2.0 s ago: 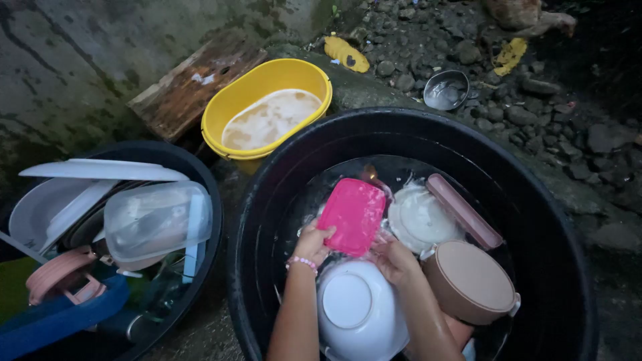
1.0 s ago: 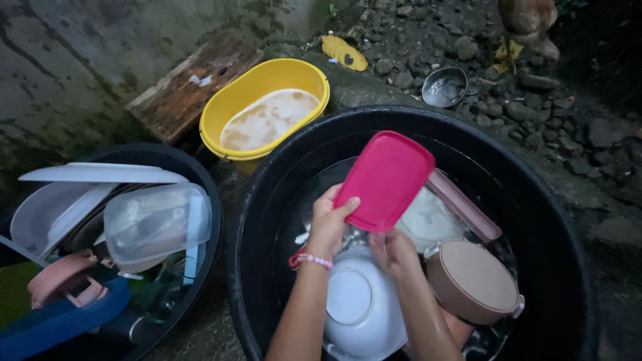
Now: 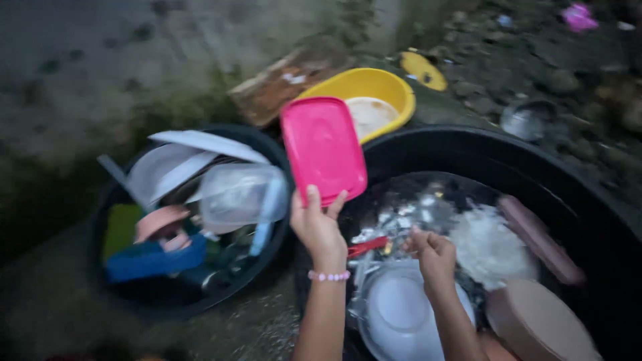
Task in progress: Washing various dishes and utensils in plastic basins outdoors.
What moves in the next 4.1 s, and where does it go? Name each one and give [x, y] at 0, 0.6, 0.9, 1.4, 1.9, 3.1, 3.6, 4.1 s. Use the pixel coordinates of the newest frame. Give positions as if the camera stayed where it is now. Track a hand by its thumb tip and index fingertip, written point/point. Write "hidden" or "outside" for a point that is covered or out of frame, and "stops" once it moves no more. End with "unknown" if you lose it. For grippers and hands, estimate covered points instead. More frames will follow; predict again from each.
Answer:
pink rectangular plastic lid: [323, 150] [151, 209] [158, 216] stops
plain white bowl: [409, 309] [409, 309] [409, 309] [417, 317] [431, 286] [441, 230] [437, 223] [422, 213]
left hand: [308, 187]/[312, 175] [207, 213]/[165, 201] [324, 207]/[323, 189] [418, 273]/[397, 257] [416, 323]/[459, 254] [396, 228]/[398, 225] [393, 227]/[397, 224] [383, 218]/[386, 216]
right hand: [415, 229]/[408, 242] [229, 211]/[236, 215] [331, 213]/[332, 202] [411, 284]/[439, 271] [444, 249]/[470, 262] [413, 254]/[418, 231] [419, 227]/[428, 198] [438, 229]/[431, 214]

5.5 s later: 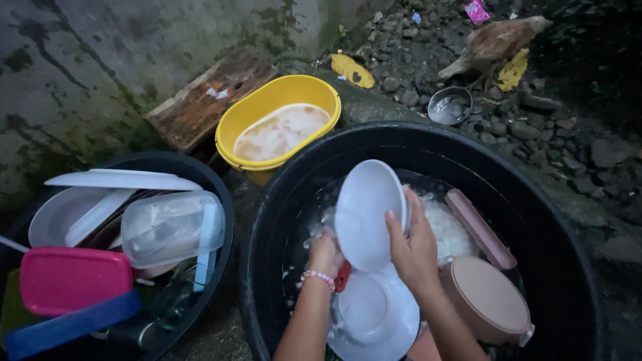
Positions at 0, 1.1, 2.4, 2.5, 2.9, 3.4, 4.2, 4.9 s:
plain white bowl: [370, 215] [417, 255] [410, 252] [410, 250] [405, 231] [376, 223] [374, 231] [385, 220]
left hand: [329, 227]/[338, 229] [405, 220]/[412, 202] [396, 228]/[379, 206] [396, 229]/[384, 210] [390, 222]/[377, 208] [363, 213]/[341, 202] [346, 221]/[339, 217] [334, 207]/[353, 223]
right hand: [393, 212]/[409, 187] [406, 245]/[386, 232] [400, 247]/[396, 233] [406, 243]/[413, 235] [433, 230]/[442, 229] [414, 244]/[408, 237] [410, 244]/[415, 239] [412, 237]/[405, 232]

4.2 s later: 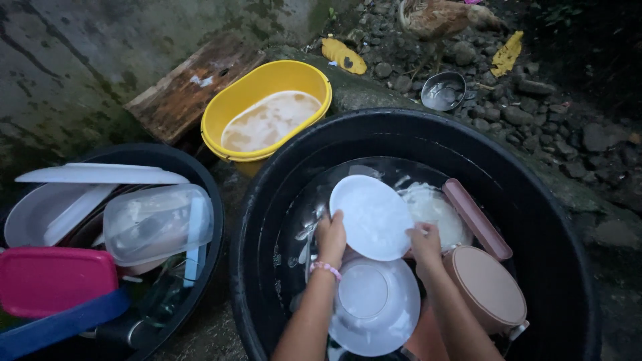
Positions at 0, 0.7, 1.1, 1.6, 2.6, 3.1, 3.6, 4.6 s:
plain white bowl: [371, 218] [382, 206] [410, 194] [406, 198] [398, 198] [409, 189] [409, 183] [406, 209]
left hand: [342, 209]/[335, 205] [329, 196]/[349, 211] [347, 227]/[358, 226] [343, 236]/[349, 231] [351, 233]/[351, 228] [365, 234]/[357, 236] [371, 238]/[360, 240] [394, 227]/[400, 219]
right hand: [408, 230]/[413, 225] [411, 223]/[402, 218] [446, 211]/[433, 205] [445, 210]/[441, 203] [437, 208]/[431, 202] [450, 201]/[444, 194] [453, 203]/[466, 176] [449, 212]/[452, 204]

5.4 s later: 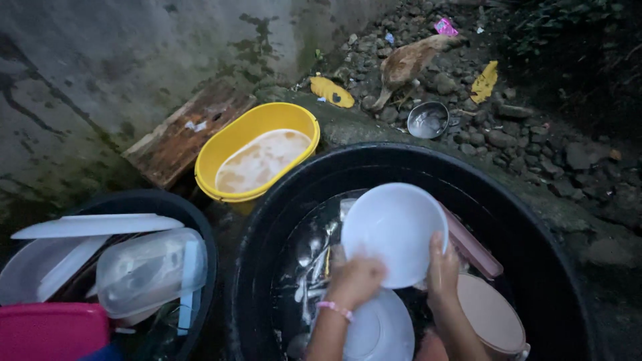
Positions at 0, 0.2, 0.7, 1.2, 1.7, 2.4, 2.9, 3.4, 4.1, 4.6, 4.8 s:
plain white bowl: [394, 235] [410, 224] [405, 213] [412, 222] [402, 230] [430, 232] [418, 239] [410, 240] [400, 241] [447, 226] [427, 219]
left hand: [384, 268]/[384, 276] [331, 240]/[324, 230] [316, 246]/[318, 250] [297, 263]/[298, 263] [344, 224]/[359, 227] [295, 265]/[299, 263] [303, 254]/[309, 251] [415, 273]/[385, 247] [415, 277]/[388, 252] [327, 243]/[325, 237] [295, 264]/[300, 258]
right hand: [435, 236]/[430, 235] [449, 233]/[449, 222] [437, 240]/[425, 216] [415, 240]/[401, 223] [412, 247]/[391, 228] [468, 239]/[473, 221] [463, 234]/[454, 230] [459, 236]/[445, 235] [447, 231]/[438, 240] [488, 230]/[493, 212] [473, 238]/[466, 207]

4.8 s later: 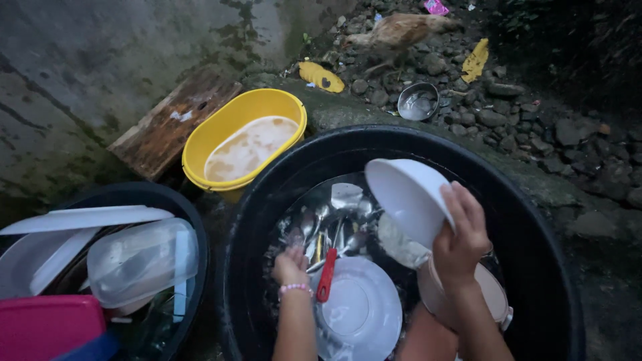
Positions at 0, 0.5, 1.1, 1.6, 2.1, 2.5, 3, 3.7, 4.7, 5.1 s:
plain white bowl: [411, 202] [385, 219] [398, 209] [403, 222] [392, 233] [395, 237] [398, 212] [378, 237] [418, 229] [397, 223]
left hand: [287, 253]/[291, 247] [366, 213]/[384, 209] [304, 241]/[305, 239] [326, 228]/[331, 226] [332, 234]/[343, 235] [318, 248]/[319, 248] [358, 217]/[369, 219] [343, 250]/[335, 242] [367, 234]/[372, 210] [350, 219]/[326, 201]
right hand: [458, 218]/[449, 187] [419, 223]/[406, 201] [405, 228]/[388, 205] [401, 244]/[379, 209] [372, 263]/[376, 211] [369, 270]/[363, 218] [396, 233]/[411, 203] [402, 216]/[409, 220] [400, 232]/[386, 239] [408, 215]/[391, 215]

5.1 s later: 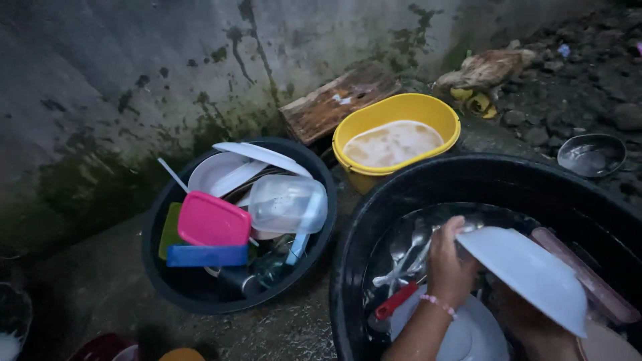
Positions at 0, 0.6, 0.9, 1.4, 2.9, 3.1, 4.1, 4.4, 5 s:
plain white bowl: [522, 276] [432, 203] [386, 139] [284, 127] [277, 152] stops
blue-patterned white bowl: [449, 331] [449, 331] [449, 331] [449, 331] [517, 278] [485, 282] [453, 286] stops
left hand: [484, 245]/[463, 218] [381, 189]/[387, 190] [322, 126]/[321, 121] [238, 119]/[237, 106] [431, 275]/[419, 283] [429, 260]/[415, 267] [471, 303]/[472, 273] [466, 299]/[462, 267] [471, 314]/[479, 294]
right hand: [538, 274]/[514, 265] [476, 237]/[473, 232] [431, 172]/[428, 160] [310, 157]/[303, 123] [548, 286]/[559, 281] [523, 310]/[547, 317] [512, 291]/[493, 296] [506, 289]/[486, 292] [506, 294]/[487, 289]

